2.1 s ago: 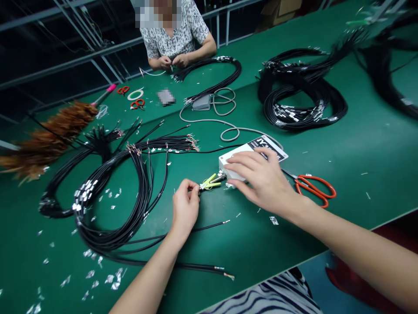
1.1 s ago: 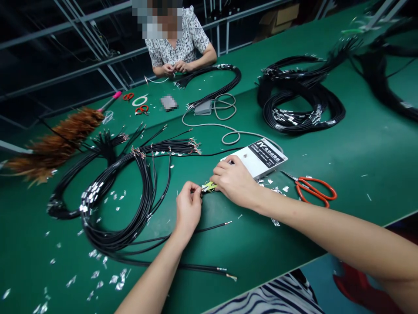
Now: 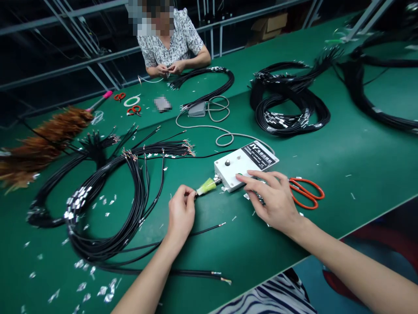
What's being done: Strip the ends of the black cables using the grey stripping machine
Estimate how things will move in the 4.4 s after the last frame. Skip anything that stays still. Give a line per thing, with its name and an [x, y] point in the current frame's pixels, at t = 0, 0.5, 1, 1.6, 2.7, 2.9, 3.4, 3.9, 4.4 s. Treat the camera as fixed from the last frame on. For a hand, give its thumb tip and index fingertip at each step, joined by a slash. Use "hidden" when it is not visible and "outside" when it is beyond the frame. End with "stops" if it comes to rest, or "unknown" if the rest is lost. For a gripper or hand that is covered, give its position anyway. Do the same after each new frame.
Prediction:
black cable: [195, 195] [184, 211] [193, 247] hidden hidden hidden hidden hidden hidden
black cable: [209, 277] [209, 277] [209, 277] [203, 231] [192, 229] [192, 228] [196, 223] [200, 221] [195, 219]
left hand: [195, 193]/[194, 197] [191, 208]/[187, 209] [194, 245]/[197, 248] [204, 232]/[210, 238] [200, 225]/[199, 226] [203, 223]/[200, 217] [199, 215]/[199, 220] [202, 215]/[203, 218] [200, 214]/[199, 221]
right hand: [249, 189]/[243, 192] [233, 216]/[226, 215] [226, 271]/[228, 259] [212, 224]/[209, 227] [197, 222]/[196, 221] [196, 219]/[199, 225] [198, 222]/[202, 228] [199, 220]/[206, 224] [201, 223]/[205, 215]

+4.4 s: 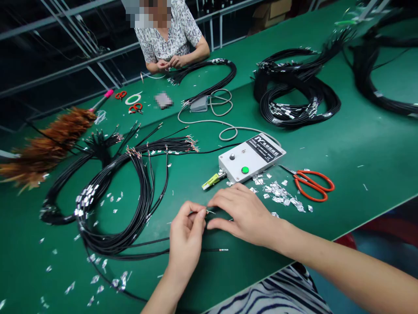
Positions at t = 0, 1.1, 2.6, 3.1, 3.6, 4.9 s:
orange-handled scissors: [308, 181] [308, 181] [307, 181] [316, 182] [230, 231] [225, 228]
black cable: [201, 213] [198, 193] [208, 264] hidden hidden hidden
black cable: [211, 250] [211, 250] [211, 250] [216, 250] [198, 270] [196, 252]
left hand: [207, 208]/[205, 215] [202, 186]/[198, 191] [209, 252]/[207, 269] [210, 242]/[215, 249] [203, 256]/[210, 262] [204, 243]/[210, 255]
right hand: [208, 217]/[211, 209] [215, 177]/[218, 182] [303, 175]/[299, 171] [320, 179]/[320, 178] [210, 246]/[218, 235] [209, 237]/[214, 229]

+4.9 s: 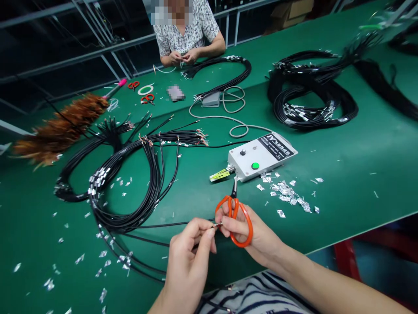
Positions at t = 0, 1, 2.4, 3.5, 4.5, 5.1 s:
orange-handled scissors: [234, 215] [248, 226] [238, 233] [234, 241] [245, 210] [236, 212]
black cable: [212, 228] [203, 224] [208, 221] [214, 240] [210, 224] [207, 220]
left hand: [212, 228]/[216, 240] [205, 220]/[209, 232] [211, 220]/[212, 232] [225, 242]/[223, 256] [214, 223]/[211, 232] [205, 224]/[208, 210]
right hand: [219, 221]/[222, 217] [228, 227]/[240, 224] [214, 238]/[238, 238] [235, 239]/[233, 242] [214, 223]/[232, 211] [206, 220]/[225, 211]

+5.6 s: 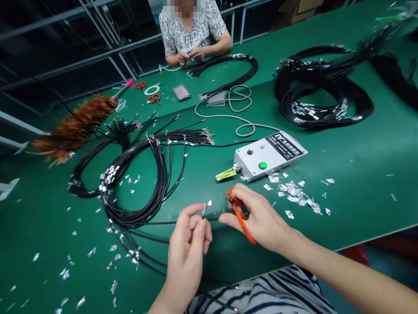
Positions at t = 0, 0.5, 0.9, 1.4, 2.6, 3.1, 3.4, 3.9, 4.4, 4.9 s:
orange-handled scissors: [238, 212] [226, 217] [229, 216] [227, 218] [270, 203] [254, 210] [258, 203] [253, 210] [258, 211] [256, 214]
black cable: [203, 215] [198, 216] [200, 216] [201, 216] [227, 255] stops
black cable: [213, 219] [213, 219] [213, 219] [213, 219] [237, 215] [228, 214] [229, 215] [228, 213] [234, 213] [234, 213]
left hand: [204, 216]/[205, 209] [198, 213]/[200, 208] [201, 214]/[200, 208] [205, 214]/[203, 209] [229, 216]/[236, 223] [229, 216]/[233, 222] [229, 216]/[233, 223] [229, 216]/[234, 222] stops
right hand: [215, 214]/[232, 214] [210, 221]/[229, 212] [210, 221]/[227, 210] [209, 222]/[227, 212] [246, 204]/[250, 201] [237, 221]/[242, 216] [240, 210]/[243, 208] [237, 220]/[240, 212] [242, 213]/[244, 213] [242, 213]/[243, 217]

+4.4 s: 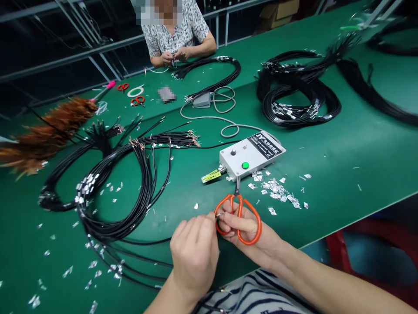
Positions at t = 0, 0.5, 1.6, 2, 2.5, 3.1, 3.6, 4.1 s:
orange-handled scissors: [238, 213] [237, 216] [259, 219] [244, 216] [248, 208] [253, 207] [253, 201] [240, 206]
left hand: [211, 218]/[217, 226] [211, 219]/[218, 226] [212, 222]/[217, 226] [208, 223]/[214, 223] [208, 221]/[215, 224] [212, 222]/[219, 223] [210, 217]/[210, 219] [216, 215]/[214, 224]
right hand: [222, 217]/[226, 216] [222, 217]/[225, 220] [223, 223]/[239, 222] [222, 224]/[229, 219] [223, 213]/[233, 213] [224, 213]/[237, 212] [229, 202]/[238, 204] [215, 208]/[227, 211]

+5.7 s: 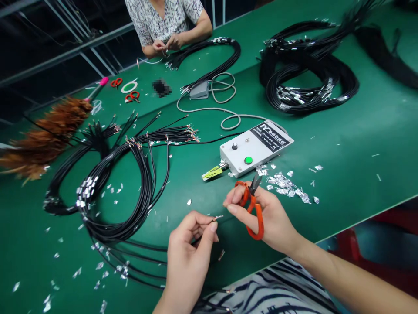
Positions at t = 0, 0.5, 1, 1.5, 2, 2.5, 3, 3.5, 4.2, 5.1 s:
orange-handled scissors: [251, 204] [241, 204] [248, 209] [241, 221] [255, 208] [281, 199] [261, 205] [240, 212] [244, 210] [245, 225]
black cable: [212, 221] [214, 224] [218, 228] [220, 229] [205, 222] [200, 221] [210, 218] [209, 224] [209, 220] [211, 221]
left hand: [216, 221]/[216, 229] [214, 224]/[217, 233] [213, 231]/[223, 233] [217, 231]/[224, 240] [205, 223]/[207, 231] [205, 222]/[206, 231] [215, 217]/[215, 220] [217, 223]/[212, 230] [217, 220]/[211, 226] [216, 221]/[218, 218]
right hand: [228, 205]/[235, 205] [220, 214]/[228, 207] [226, 231]/[232, 217] [227, 227]/[233, 227] [239, 210]/[244, 211] [250, 201]/[258, 202] unknown

